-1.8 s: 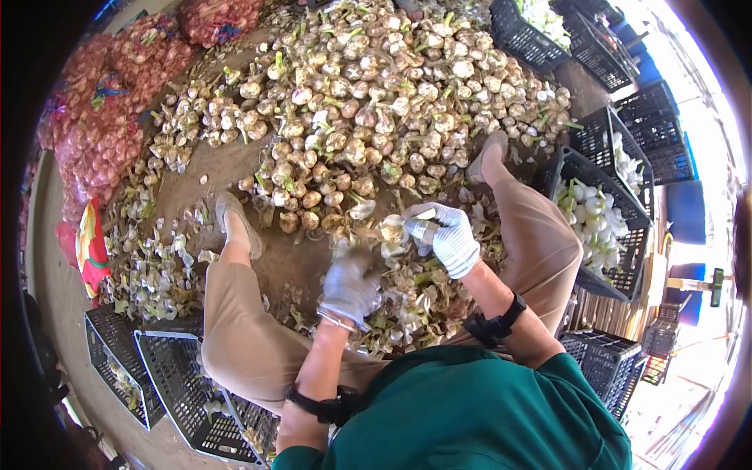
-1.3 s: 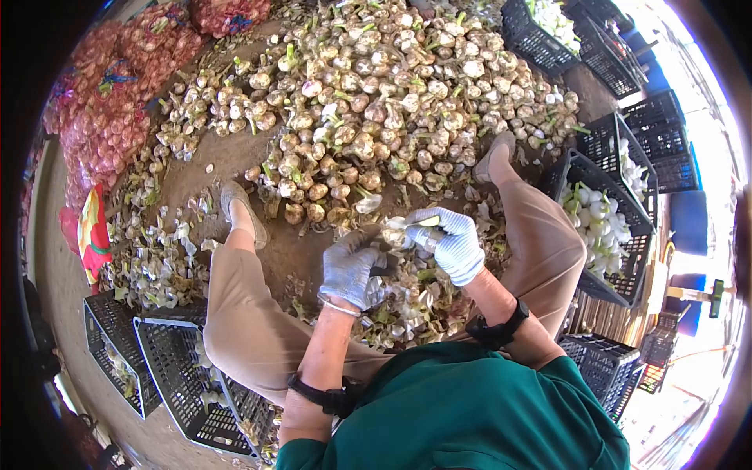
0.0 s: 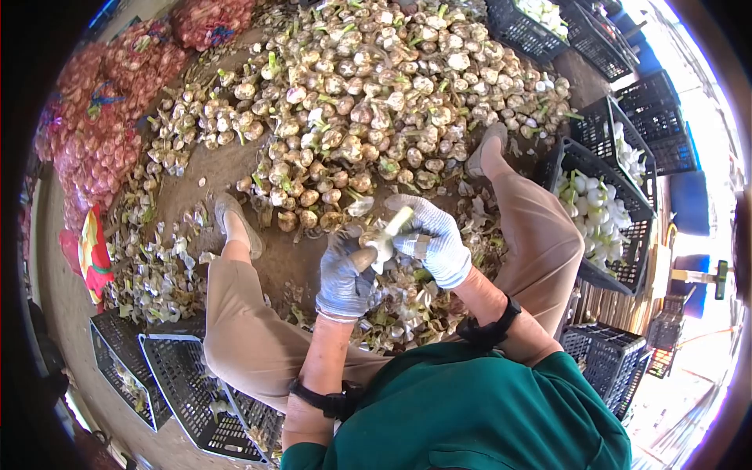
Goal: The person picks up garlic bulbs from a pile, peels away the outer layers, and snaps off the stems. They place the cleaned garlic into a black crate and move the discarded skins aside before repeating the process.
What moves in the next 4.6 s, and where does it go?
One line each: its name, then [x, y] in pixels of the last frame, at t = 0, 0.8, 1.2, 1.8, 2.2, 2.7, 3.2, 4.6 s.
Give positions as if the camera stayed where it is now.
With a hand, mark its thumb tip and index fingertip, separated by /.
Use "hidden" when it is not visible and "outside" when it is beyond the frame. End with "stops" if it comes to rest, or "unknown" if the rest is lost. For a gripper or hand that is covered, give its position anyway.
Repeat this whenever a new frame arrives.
garlic bulb with pale stem: [375, 242] [368, 247] [371, 245] [366, 242] [360, 241] [377, 257] [365, 252] [366, 265]
left hand: [369, 253]/[364, 227] [369, 262]/[357, 234] [375, 260]/[368, 240] [379, 258]/[361, 225] [369, 256]/[356, 225] [362, 253]/[366, 232] [376, 264]/[363, 234] [387, 283]/[361, 227]
right hand: [397, 239]/[390, 204] [395, 246]/[387, 234] [393, 242]/[388, 238] [388, 249]/[385, 234] [396, 245]/[392, 230] [401, 252]/[400, 235] [386, 259]/[389, 242] [396, 252]/[390, 245]

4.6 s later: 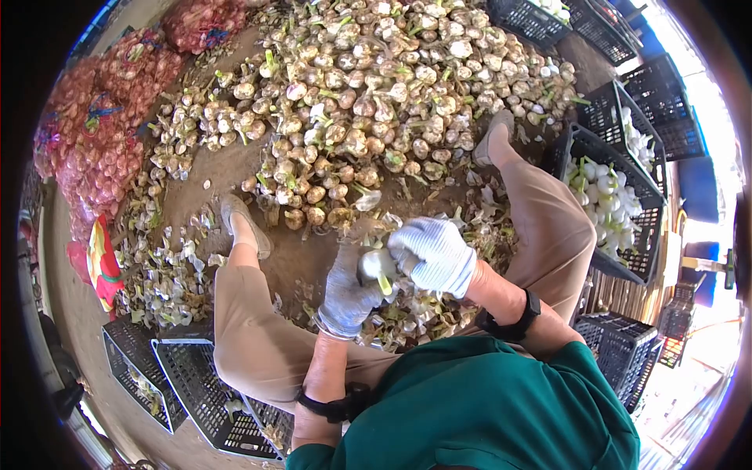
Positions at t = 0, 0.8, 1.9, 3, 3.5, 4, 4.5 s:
garlic bulb with pale stem: [374, 264] [401, 240] [379, 246] [356, 287] hidden hidden hidden
large garlic bulb: hidden hidden hidden [371, 241] [393, 245] [402, 248] [407, 249]
left hand: [396, 282]/[367, 225] [378, 256]/[383, 252] [368, 254]/[370, 255] [387, 276]/[362, 224] [408, 263]/[373, 223] [410, 265]/[392, 230] [407, 264]/[409, 236]
right hand: [405, 250]/[398, 244] [413, 210]/[406, 210] [403, 225]/[398, 225] [400, 237]/[390, 234] [418, 221]/[416, 210] [415, 223]/[418, 192] [421, 225]/[422, 195]

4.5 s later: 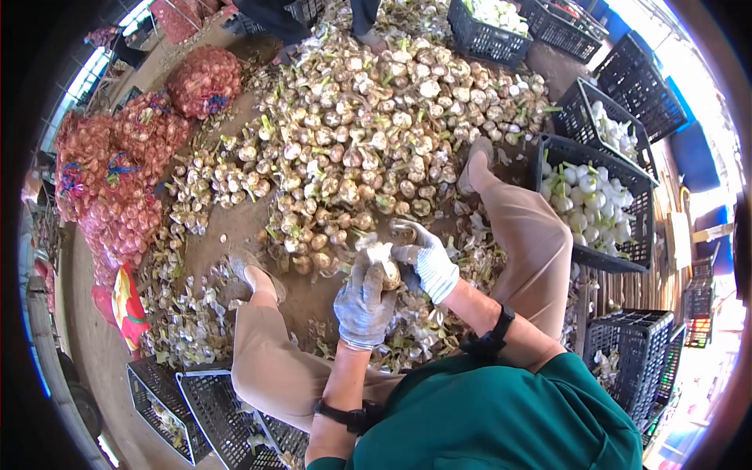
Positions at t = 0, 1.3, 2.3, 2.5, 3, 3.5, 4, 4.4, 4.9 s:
garlic bulb with pale stem: hidden [378, 331] [382, 314] [375, 298] [369, 362] [392, 315] [420, 333] [563, 239] hidden
large garlic bulb: [384, 273] [389, 301] [401, 285] [406, 280] [419, 244] [397, 272] [393, 298] [572, 201] hidden
left hand: [386, 286]/[379, 260] [367, 299]/[390, 284] [372, 271]/[381, 279] [380, 271]/[382, 274] [398, 349]/[396, 343] [397, 284]/[399, 287] [361, 267]/[366, 262] [402, 245]/[404, 256] [374, 307]/[377, 295]
right hand: [393, 251]/[393, 226] [401, 268]/[385, 256] [413, 258]/[401, 249] [410, 258]/[403, 253] [431, 230]/[425, 232] [422, 241]/[418, 245] [434, 312]/[425, 290] [579, 219]/[582, 201] [610, 147]/[609, 126]

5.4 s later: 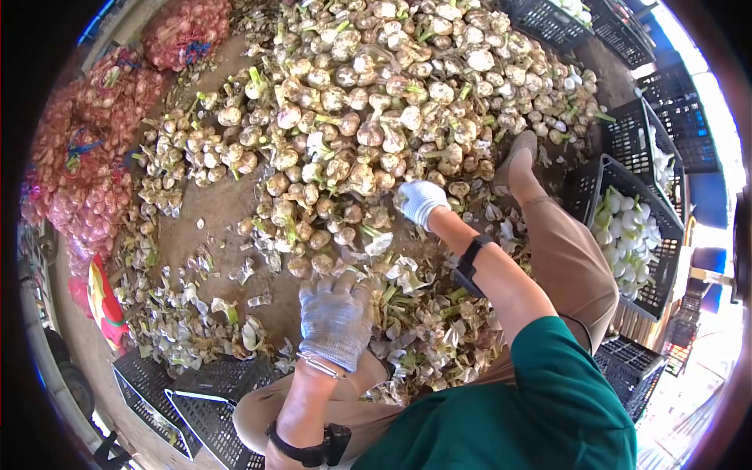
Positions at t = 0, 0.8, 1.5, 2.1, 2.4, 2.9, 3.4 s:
garlic bulb with thick green stem: hidden [394, 300] [401, 303] [391, 304] [416, 293] [422, 264] [422, 286]
left hand: [366, 307]/[367, 282] [414, 320]/[387, 277] [412, 338]/[402, 286] [376, 307]/[389, 280] [356, 286]/[343, 273] [374, 304]/[382, 307] [371, 284]/[377, 289]
right hand: [409, 202]/[404, 195] [414, 280]/[419, 235] [431, 318]/[433, 246] [425, 299]/[422, 264] [436, 263]/[428, 263] [452, 245]/[450, 247] [450, 264]/[447, 261]

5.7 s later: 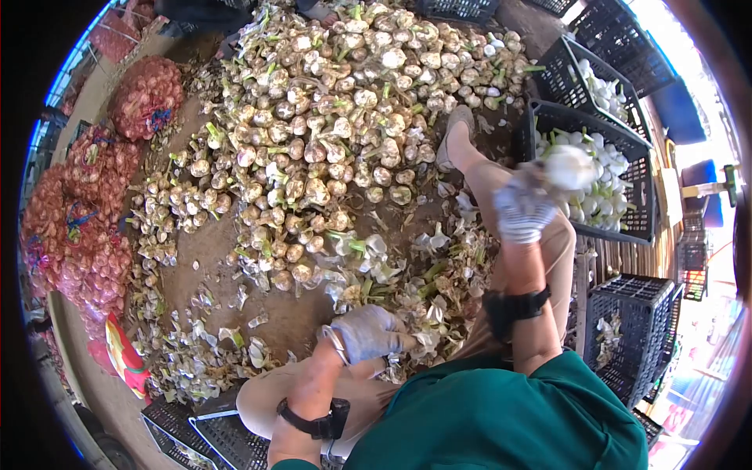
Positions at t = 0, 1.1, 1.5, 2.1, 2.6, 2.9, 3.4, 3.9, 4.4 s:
garlic bulb with green stem: hidden [336, 273] [337, 284] [333, 270] [327, 284] [317, 273] [345, 269] [350, 249] [328, 279]
left hand: [412, 338]/[408, 338] [362, 287]/[329, 254] [360, 298]/[332, 267] [341, 285]/[322, 250] [298, 276]/[329, 274] [291, 269]/[328, 267] [301, 273]/[292, 263] [363, 295]/[351, 297] [315, 283]/[325, 282]
right hand: [550, 180]/[520, 162] [343, 250]/[342, 226] [343, 260]/[340, 228] [352, 267]/[343, 231] [342, 280]/[327, 256] [360, 251]/[356, 223] [356, 242]/[355, 248] [368, 227]/[366, 232] [351, 249]/[344, 251]

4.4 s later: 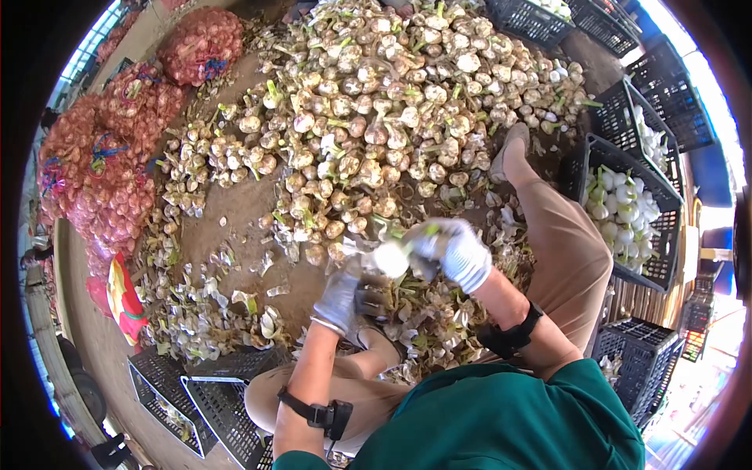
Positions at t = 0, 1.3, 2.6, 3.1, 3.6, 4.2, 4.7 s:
garlic bulb with green stem: [389, 260] hidden [371, 314] [346, 343] [163, 421] [337, 318] [357, 310]
small garlic bulb with stem: hidden [375, 272] [368, 272] [328, 300] [131, 411] hidden hidden
brown garlic bulb with thin stem: hidden hidden hidden hidden hidden [355, 221] [356, 265]
left hand: [366, 262]/[372, 264] [385, 293]/[367, 260] [382, 291]/[373, 264] [347, 318]/[322, 273] [140, 423]/[138, 403] [354, 287]/[352, 268] [377, 283]/[359, 250]
right hand: [421, 235]/[411, 235] [388, 252]/[384, 229] [405, 261]/[395, 246] [373, 304]/[358, 287] [377, 271]/[373, 259] [361, 209]/[363, 205] [374, 237]/[364, 228]

